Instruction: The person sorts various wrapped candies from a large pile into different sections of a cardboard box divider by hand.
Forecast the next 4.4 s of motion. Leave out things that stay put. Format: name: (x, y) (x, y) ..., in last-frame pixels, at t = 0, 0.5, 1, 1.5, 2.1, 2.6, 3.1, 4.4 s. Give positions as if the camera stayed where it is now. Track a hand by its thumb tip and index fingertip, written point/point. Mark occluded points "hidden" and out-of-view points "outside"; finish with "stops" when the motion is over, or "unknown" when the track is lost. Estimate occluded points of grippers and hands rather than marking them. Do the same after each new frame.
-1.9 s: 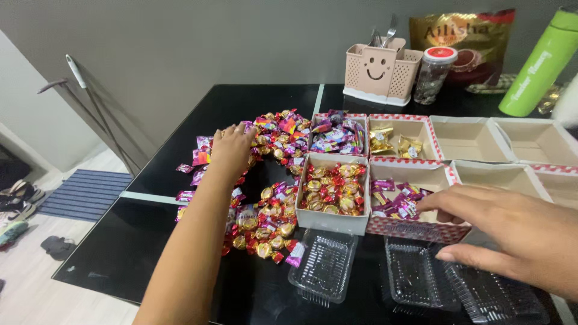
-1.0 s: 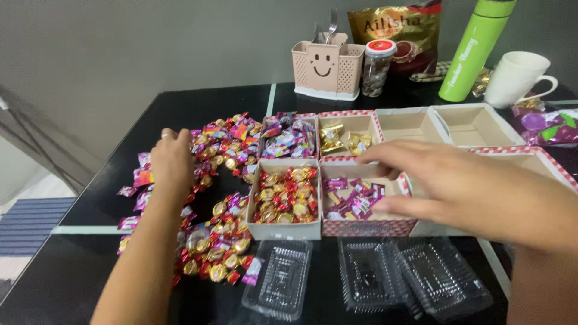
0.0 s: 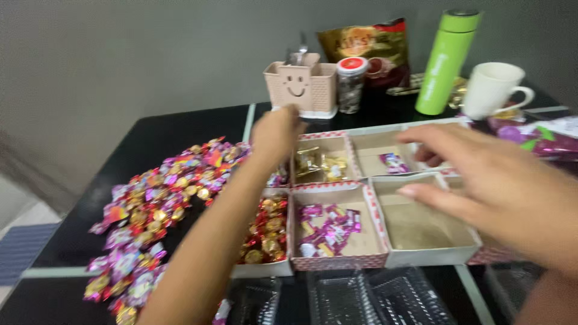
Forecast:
purple and orange candy packet: hidden hidden hidden hidden (367, 140) (368, 168) stops
left hand: (303, 128)/(297, 119) (203, 184)/(193, 174) (183, 176)/(188, 168) (190, 167)/(189, 167) (360, 155)/(358, 137) (202, 145)/(203, 145) (232, 161)/(229, 152) (305, 154)/(307, 138)
right hand: (403, 194)/(399, 142) (394, 192)/(394, 141) (386, 197)/(384, 146) (369, 204)/(369, 157) (369, 148)/(372, 135) (379, 148)/(385, 124) (347, 182)/(349, 151) (379, 134)/(381, 127)

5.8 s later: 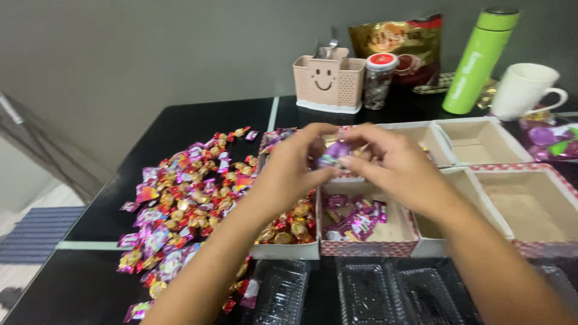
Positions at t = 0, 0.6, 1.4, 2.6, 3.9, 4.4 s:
left hand: (337, 173)/(334, 134) (234, 200)/(232, 184) (295, 187)/(291, 182) (209, 206)/(210, 200) (234, 198)/(236, 188) (221, 192)/(224, 187)
right hand: (346, 164)/(342, 139) (409, 132)/(417, 120) (385, 142)/(397, 128) (233, 207)/(219, 195) (291, 196)/(287, 185) (288, 193)/(286, 183)

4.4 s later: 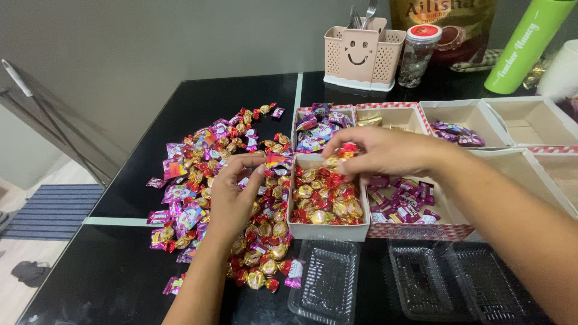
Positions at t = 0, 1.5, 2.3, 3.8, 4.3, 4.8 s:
left hand: (262, 168)/(265, 162) (201, 172)/(195, 170) (227, 185)/(222, 183) (219, 182)/(214, 178) (229, 187)/(223, 185) (238, 212)/(230, 201)
right hand: (337, 170)/(330, 160) (237, 203)/(214, 191) (310, 157)/(305, 143) (256, 215)/(236, 207) (276, 181)/(275, 154) (270, 194)/(260, 177)

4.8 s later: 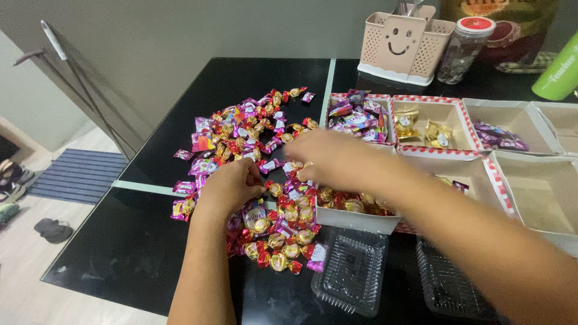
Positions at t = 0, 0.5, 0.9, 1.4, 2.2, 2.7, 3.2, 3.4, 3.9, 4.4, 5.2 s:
gold candy with red ends: hidden (272, 163) (368, 159) hidden hidden hidden hidden hidden hidden hidden hidden
gold candy with red ends: hidden hidden hidden hidden (242, 163) (250, 160) (262, 164) (291, 143) (384, 162) hidden hidden
left hand: (262, 192)/(255, 180) (262, 191)/(257, 169) (311, 171)/(300, 149) (238, 127)/(230, 120) (249, 176)/(244, 155) (255, 175)/(246, 159) (267, 172)/(253, 162) (296, 150)/(284, 136) (393, 162)/(385, 132) (393, 162)/(377, 141) (217, 203)/(216, 180)
right hand: (300, 177)/(290, 159) (286, 172)/(277, 156) (360, 166)/(362, 146) (457, 323)/(429, 298) (465, 319)/(419, 279) (444, 245)/(418, 198) (458, 226)/(436, 180) (471, 222)/(451, 176) (482, 218)/(454, 169) (481, 215)/(456, 165) (461, 213)/(446, 159)

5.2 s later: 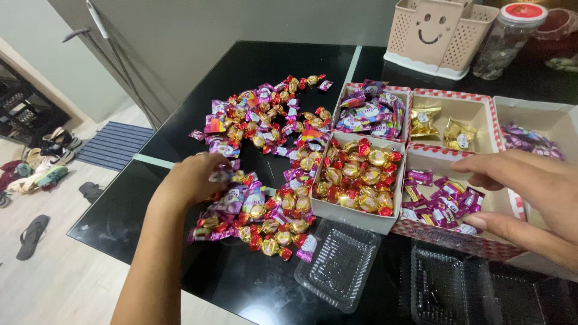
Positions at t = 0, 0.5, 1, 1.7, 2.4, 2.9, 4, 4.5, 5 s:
purple candy packet: (222, 173) (269, 130) (383, 73) (522, 139) stops
pile of mixed wrapped candies: (262, 167) (262, 167) (262, 167) (262, 167) (262, 170) (260, 162) (276, 151) (264, 167) (253, 182)
left hand: (225, 184)/(226, 161) (273, 134)/(262, 134) (388, 79)/(368, 77) (474, 99)/(456, 69) (252, 109)/(240, 99) (262, 101)/(247, 86) (305, 66)/(302, 61) (293, 109)/(284, 99) (295, 109)/(281, 93)
right hand: (466, 220)/(459, 161) (462, 212)/(459, 162) (522, 199)/(513, 142) outside (540, 182)/(549, 119) (551, 191)/(564, 151) (556, 194)/outside (547, 200)/(572, 151) (535, 190)/(549, 152)

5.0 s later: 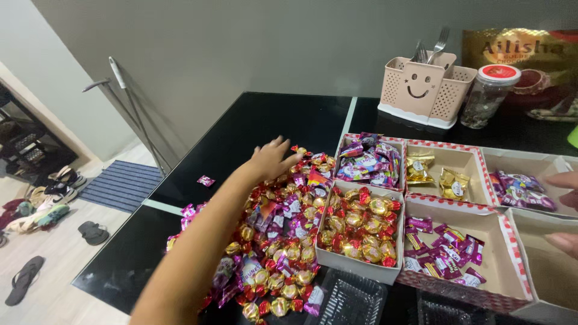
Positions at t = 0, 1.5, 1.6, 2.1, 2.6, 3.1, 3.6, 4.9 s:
purple and orange candy packet: hidden (231, 218) (229, 219) (364, 138) (567, 147) (563, 189) hidden hidden
left hand: (301, 156)/(287, 140) (233, 227)/(223, 214) (228, 229)/(219, 211) (354, 148)/(338, 131) (537, 163)/(517, 135) (341, 149)/(332, 113) (195, 169)/(180, 164) outside/(262, 299)
right hand: (543, 233)/(550, 194) (503, 218)/(490, 219) (505, 217)/(492, 209) (545, 244)/(541, 184) outside outside (351, 324)/(342, 292) (294, 293)/(294, 277)

